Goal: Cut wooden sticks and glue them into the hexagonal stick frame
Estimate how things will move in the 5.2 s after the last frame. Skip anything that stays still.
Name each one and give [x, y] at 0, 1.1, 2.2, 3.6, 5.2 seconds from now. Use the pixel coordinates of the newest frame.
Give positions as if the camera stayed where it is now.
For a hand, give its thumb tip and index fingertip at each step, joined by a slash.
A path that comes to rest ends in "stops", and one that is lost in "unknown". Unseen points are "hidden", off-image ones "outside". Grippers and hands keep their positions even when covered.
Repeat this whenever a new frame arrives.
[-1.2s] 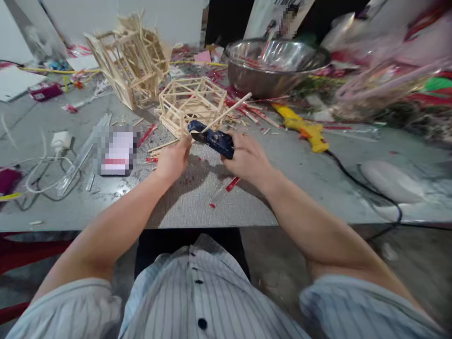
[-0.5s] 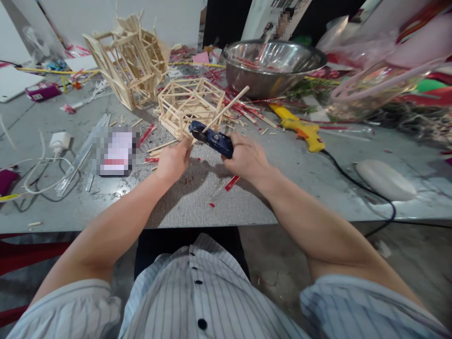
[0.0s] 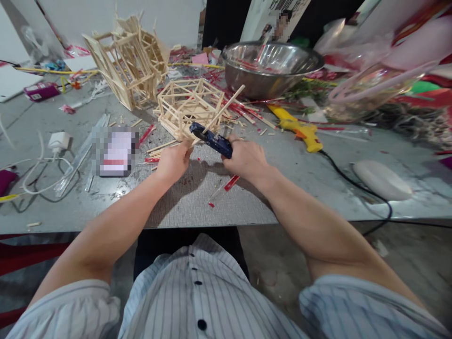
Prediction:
blue hand cutter: [213, 140] [215, 136] [220, 133] [219, 135] [226, 161]
long wooden stick: [218, 115] [226, 110] [240, 102] [234, 103] [215, 169]
bunch of short wooden sticks: [186, 140] [184, 134] [180, 134] [179, 135] [200, 167]
left hand: [188, 150]/[191, 149] [195, 139]/[186, 149] [195, 139]/[184, 148] [194, 143]/[185, 150] [196, 169]/[193, 168]
right hand: [226, 158]/[224, 146] [219, 154]/[218, 137] [224, 153]/[218, 131] [223, 153]/[222, 147] [222, 175]/[235, 178]

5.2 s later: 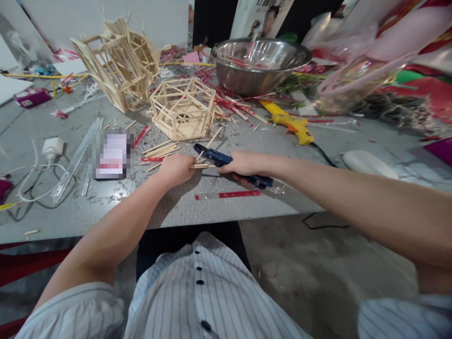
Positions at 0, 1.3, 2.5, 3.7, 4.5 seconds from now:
blue hand cutter: [220, 159] [239, 123] [225, 97] [226, 115] [225, 116]
long wooden stick: [210, 167] [236, 144] [204, 137] [203, 144] [202, 145]
bunch of short wooden sticks: [196, 166] [174, 145] [182, 147] [193, 149] [192, 148]
left hand: [192, 168]/[189, 168] [185, 143]/[186, 147] [192, 153]/[194, 151] [200, 161]/[201, 161] [202, 161]/[203, 162]
right hand: [218, 173]/[230, 175] [242, 141]/[240, 134] [200, 133]/[206, 130] [200, 144]/[204, 138] [198, 145]/[205, 139]

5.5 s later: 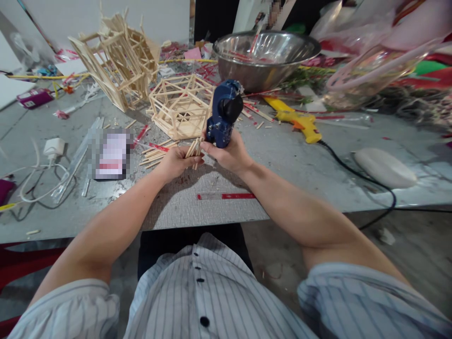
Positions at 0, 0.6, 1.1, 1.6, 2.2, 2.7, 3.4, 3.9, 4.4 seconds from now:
blue hand cutter: [224, 114] [235, 100] [225, 114] [228, 112] [240, 103] [226, 114] [226, 104] [203, 133] [201, 138]
long wooden stick: [201, 145] [203, 150] [203, 147] [204, 147] [203, 148] [199, 150] [196, 146] [185, 149] [181, 143]
bunch of short wooden sticks: [193, 149] [188, 152] [187, 145] [171, 141] [169, 148] [158, 152] [158, 152] hidden hidden
left hand: [202, 160]/[202, 160] [201, 153]/[203, 153] [199, 153]/[201, 153] [170, 143]/[171, 144] [169, 145]/[167, 149] [202, 161]/[198, 167] [196, 158]/[191, 165] [184, 156]/[180, 163] [180, 151]/[173, 158]
right hand: [200, 145]/[205, 138] [202, 139]/[207, 134] [203, 141]/[208, 136] [204, 141]/[208, 135] [206, 136]/[211, 131] [198, 146]/[205, 141] [208, 138]/[211, 132] [215, 148]/[206, 128] [215, 148]/[203, 130]

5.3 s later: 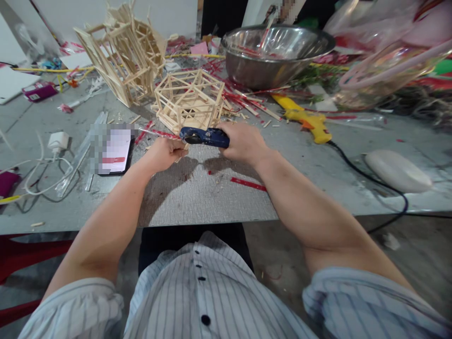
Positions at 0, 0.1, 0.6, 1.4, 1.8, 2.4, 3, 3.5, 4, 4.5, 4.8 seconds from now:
blue hand cutter: [206, 137] [206, 136] [205, 137] [213, 125] [224, 112] [220, 116] [204, 151] [202, 155] [207, 161] stops
long wooden stick: [185, 147] [185, 147] [184, 151] [186, 147] [180, 136] [185, 140] [171, 136] [174, 135] [188, 147] [200, 154] [202, 153]
left hand: [185, 153]/[179, 160] [186, 153]/[179, 160] [186, 154]/[180, 162] [187, 152]/[180, 160] [187, 134]/[180, 140] [193, 140]/[187, 145] [175, 131]/[172, 137] [177, 134]/[176, 144] [192, 145]/[190, 150] [204, 156]/[199, 163] [205, 160]/[199, 170]
right hand: [223, 147]/[213, 133] [222, 148]/[214, 135] [218, 150]/[212, 139] [221, 142]/[218, 129] [218, 134]/[217, 132] [217, 136]/[217, 124] [211, 160]/[204, 138] [206, 168]/[202, 140] [202, 145]/[200, 141] [195, 148]/[204, 153] [196, 147]/[207, 151]

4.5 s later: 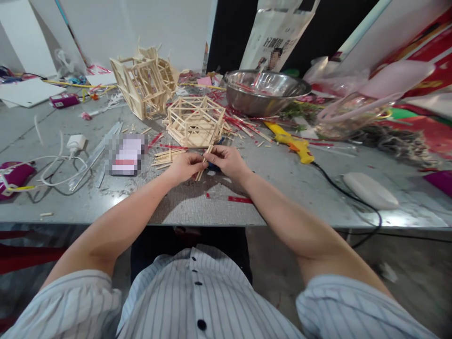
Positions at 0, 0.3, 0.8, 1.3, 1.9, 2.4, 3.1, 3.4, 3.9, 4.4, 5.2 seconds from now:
long wooden stick: [205, 162] [206, 161] [208, 154] [202, 151] [201, 154] [206, 153] [207, 151] [197, 151] [205, 153] [204, 150] hidden
left hand: [208, 164]/[203, 170] [209, 167]/[203, 175] [207, 167]/[201, 173] [202, 155]/[198, 162] [198, 153]/[195, 162] [205, 162]/[193, 170] [202, 160]/[196, 168] [199, 156]/[197, 160] [203, 159]/[196, 168] [196, 154]/[194, 160] [173, 146]/[171, 153]
right hand: [201, 156]/[207, 162] [202, 154]/[211, 160] [203, 154]/[210, 160] [207, 153]/[211, 152] [206, 154]/[210, 159] [208, 150]/[213, 159] [222, 136]/[222, 148] [212, 145]/[215, 144] [207, 152]/[208, 150] [211, 149]/[213, 147] [209, 168]/[211, 161]

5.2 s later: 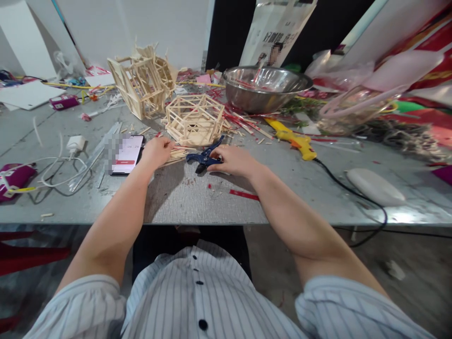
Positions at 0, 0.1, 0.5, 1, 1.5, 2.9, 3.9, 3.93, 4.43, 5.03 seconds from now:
blue hand cutter: [206, 159] [207, 159] [219, 158] [223, 156] [227, 160] stops
low hexagonal stick frame: [195, 120] [195, 120] [195, 120] [195, 120] [194, 120] [199, 128] stops
short wooden stick: hidden hidden hidden hidden hidden [186, 160] [200, 117] [200, 117] [199, 119] [198, 120]
left hand: [172, 145]/[170, 153] [172, 146]/[171, 153] [174, 153]/[173, 155] [174, 156]/[173, 160] [175, 159]/[175, 160] [178, 163]/[178, 166] [190, 126]/[183, 134] [190, 125]/[183, 132] [191, 127]/[183, 134] [188, 126]/[182, 135]
right hand: [209, 167]/[211, 160] [209, 169]/[210, 162] [223, 167]/[226, 162] [221, 147]/[222, 142] [210, 132]/[207, 120] [221, 136]/[217, 126] [211, 117]/[203, 116] [211, 116]/[202, 116] [207, 119]/[198, 118] [208, 122]/[199, 118]

